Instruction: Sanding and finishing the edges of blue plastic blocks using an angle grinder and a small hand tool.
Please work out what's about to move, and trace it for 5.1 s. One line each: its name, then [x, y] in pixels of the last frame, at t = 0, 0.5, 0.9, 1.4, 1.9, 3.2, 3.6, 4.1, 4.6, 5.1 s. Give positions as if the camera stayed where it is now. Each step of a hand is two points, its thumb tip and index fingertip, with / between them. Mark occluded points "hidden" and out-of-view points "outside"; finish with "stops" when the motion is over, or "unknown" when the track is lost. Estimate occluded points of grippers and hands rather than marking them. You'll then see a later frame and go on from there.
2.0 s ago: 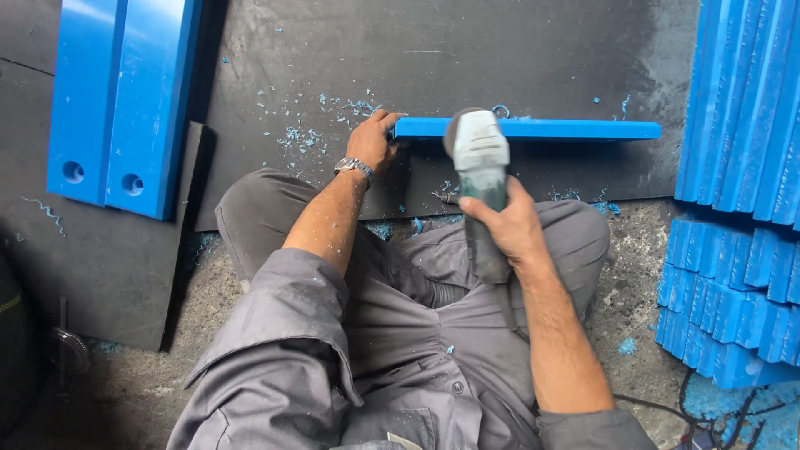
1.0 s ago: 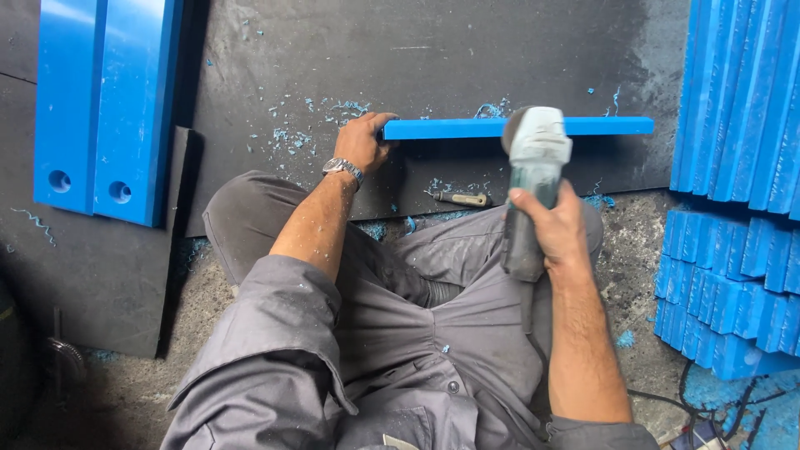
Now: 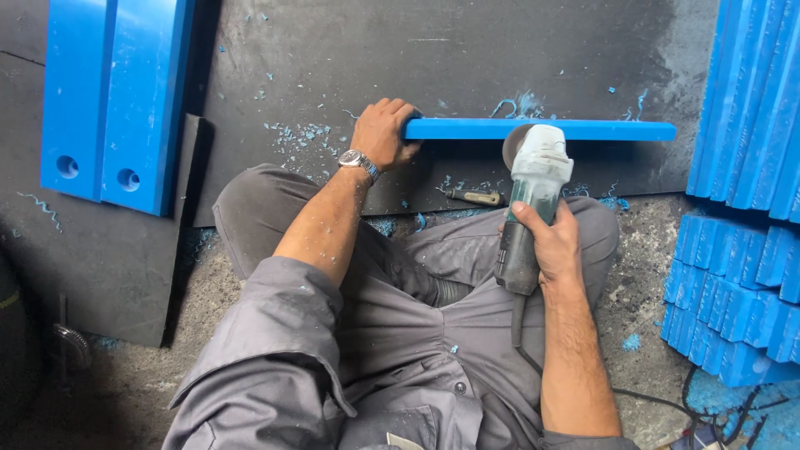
angle grinder: [534, 202] [487, 201] [446, 193] [516, 186] [626, 191] [715, 242] [631, 304] [614, 292] [604, 291] [590, 306]
blue plastic block with two holes: [538, 129] [486, 119] [471, 124] [468, 125] [471, 117] [481, 118] [454, 118] [456, 120] [454, 118] [439, 120]
left hand: [413, 142]/[416, 116] [361, 129]/[365, 104] [352, 142]/[355, 125] [354, 147]/[361, 124] [354, 140]/[362, 121] [366, 137]/[374, 117] [400, 142]/[423, 103] [404, 167]/[432, 94] [403, 165]/[431, 92] [399, 152]/[417, 85]
right hand: [513, 206]/[522, 193] [473, 210]/[484, 193] [430, 204]/[444, 185] [500, 190]/[505, 179] [615, 187]/[618, 180] [697, 270]/[702, 226] [599, 313]/[655, 303] [580, 304]/[629, 297] [577, 298]/[620, 303] [539, 221]/[551, 211]

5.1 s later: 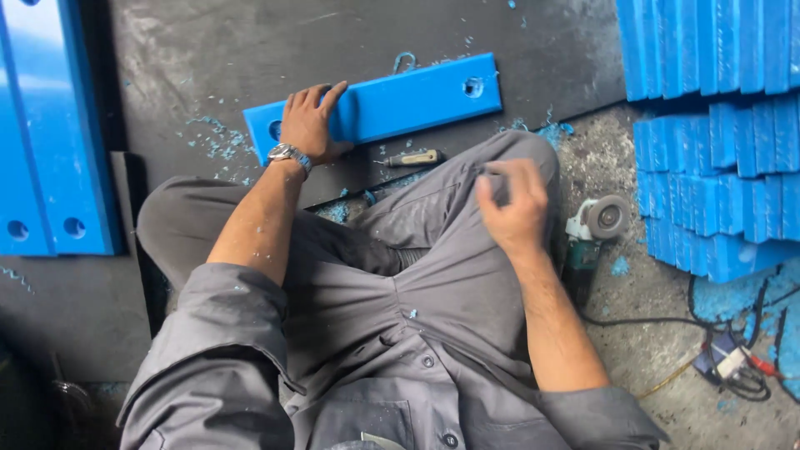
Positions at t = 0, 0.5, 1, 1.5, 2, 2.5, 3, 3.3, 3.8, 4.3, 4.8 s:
blue plastic block with two holes: [375, 109] [404, 101] [420, 90] [420, 89] [424, 86] [422, 99] [354, 120] [327, 129] [320, 127] stops
small deburring hand tool: [412, 159] [398, 158] [367, 113] [382, 120] [356, 113] [401, 107] [467, 99] [450, 103] [418, 79] [439, 105] [432, 67]
left hand: [346, 149]/[344, 81] [328, 159]/[302, 96] [354, 157]/[325, 93] [353, 159]/[327, 98] [355, 155]/[327, 96] [327, 118]/[316, 102] [325, 148]/[317, 101] [338, 159]/[320, 93] [353, 159]/[329, 90] stops
right hand: [483, 181]/[492, 169] [403, 170]/[405, 151] [365, 124]/[367, 110] [379, 125]/[398, 121] [360, 106]/[365, 95] [391, 113]/[410, 114] [462, 105]/[474, 92] [443, 114]/[448, 95] [422, 84]/[423, 74] [435, 112]/[448, 103] [424, 81]/[441, 71]

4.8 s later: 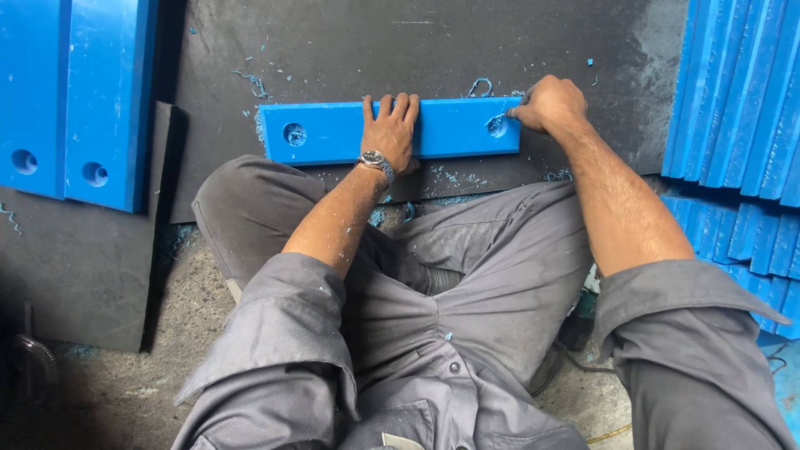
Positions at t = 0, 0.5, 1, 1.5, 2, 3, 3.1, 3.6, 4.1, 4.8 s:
blue plastic block with two holes: [392, 129] [393, 130] [394, 128] [391, 123] [430, 53] [213, 75] [217, 80] [221, 59] [220, 60] [228, 40]
small deburring hand tool: [521, 105] [499, 122] [515, 94] [549, 131] [569, 148] [548, 142] stops
left hand: [412, 168]/[416, 96] [414, 170]/[417, 96] [414, 168]/[417, 94] [403, 165]/[413, 83] [436, 93]/[417, 30] [254, 96]/[196, 57] [263, 103]/[205, 66] [272, 146]/[240, 116] [259, 163]/[227, 136] [253, 151]/[216, 123]
right hand: [510, 115]/[525, 110] [499, 131]/[505, 126] [508, 109]/[524, 93] [548, 132]/[546, 142] [565, 150]/[568, 148] [539, 141]/[553, 133] [538, 141]/[551, 134] [539, 139]/[552, 131] [534, 146]/[547, 139] [537, 146]/[550, 138]

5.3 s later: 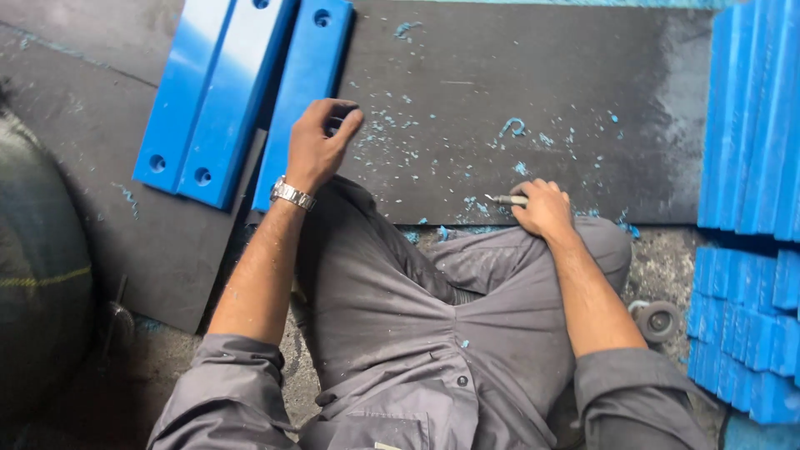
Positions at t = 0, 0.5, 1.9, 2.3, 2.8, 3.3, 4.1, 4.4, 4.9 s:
angle grinder: [650, 331] [650, 331] [650, 331] [650, 331] [650, 331] [650, 331] [650, 331] [650, 331] [612, 351]
blue plastic block with two holes: hidden hidden outside [666, 430] [579, 261] [504, 183] [497, 159] [509, 152] [508, 159]
small deburring hand tool: [512, 200] [517, 219] stops
left hand: [360, 114]/[351, 108] [430, 208]/[420, 200] [642, 428]/[619, 414] [637, 424]/[630, 407] [441, 195]/[438, 195] [399, 152]/[392, 152] [417, 135]/[385, 115] [415, 136]/[403, 108] [416, 155]/[414, 118]
right hand: [515, 209]/[515, 195] [514, 213]/[526, 195] [601, 447]/outside outside/[682, 423] [661, 304]/[653, 282] [564, 181]/[551, 190] [553, 265]/[560, 260] [662, 347]/[668, 347] [588, 352]/[630, 371]

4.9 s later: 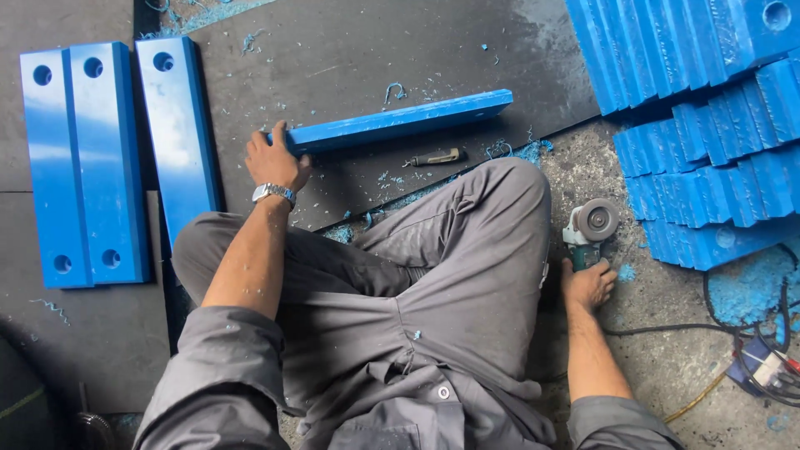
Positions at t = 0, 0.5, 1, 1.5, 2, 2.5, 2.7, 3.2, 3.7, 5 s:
angle grinder: [585, 250] [581, 248] [560, 148] [508, 139] [515, 142] [512, 139] [509, 140] [476, 152] [441, 164] [398, 172]
blue plastic block with two holes: [394, 122] [384, 134] [349, 118] [348, 119] [358, 133] [353, 131] [351, 132] [351, 134] [352, 133] [394, 130]
left hand: [305, 161]/[284, 127] [332, 159]/[316, 131] [297, 154]/[285, 129] [294, 153]/[285, 130] [310, 157]/[293, 135] [313, 156]/[293, 137] [314, 158]/[293, 138] [314, 157]/[293, 137] [314, 158]/[293, 138] [298, 173]/[284, 149]
right hand: [562, 261]/[606, 261] [567, 251]/[583, 251] [552, 165]/[542, 147] [484, 155]/[506, 136] [488, 156]/[513, 134] [486, 152]/[509, 134] [484, 154]/[510, 135] [452, 169]/[482, 137] [424, 185]/[450, 150] [382, 194]/[407, 153]

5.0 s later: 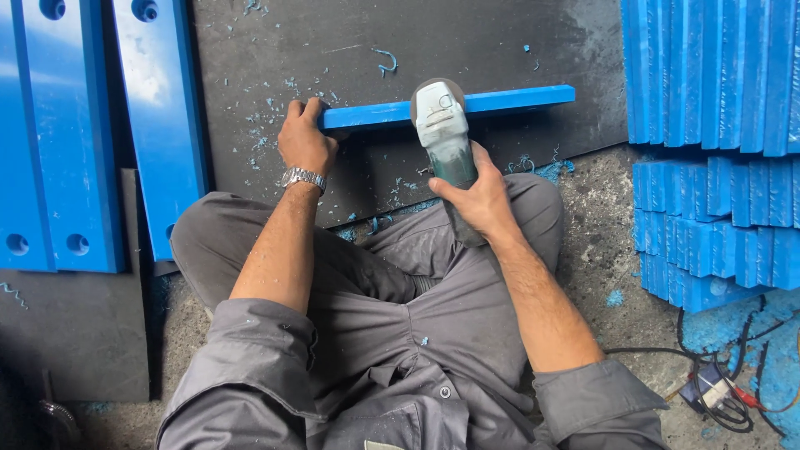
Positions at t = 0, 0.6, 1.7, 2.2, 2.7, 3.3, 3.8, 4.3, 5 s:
angle grinder: [450, 159] [433, 164] [506, 164] [430, 170] [449, 170] [488, 167] [402, 181] [568, 157] [448, 194]
blue plastic block with two holes: [444, 108] [445, 106] [483, 97] [488, 97] [488, 98] [490, 95] [489, 93] [490, 100] [415, 115]
left hand: [331, 138]/[320, 109] [329, 134]/[318, 107] [371, 142]/[362, 123] [365, 148]/[367, 121] [367, 146]/[366, 116] [368, 143]/[367, 115] [364, 144]/[364, 115] [384, 139]/[372, 114] [343, 150]/[340, 125]
right hand: [437, 182]/[465, 141] [417, 189]/[448, 144] [485, 182]/[513, 150] [414, 193]/[438, 152] [430, 192]/[460, 153] [467, 184]/[495, 151] [387, 201]/[409, 160] [548, 158]/[558, 155] [433, 211]/[453, 183]

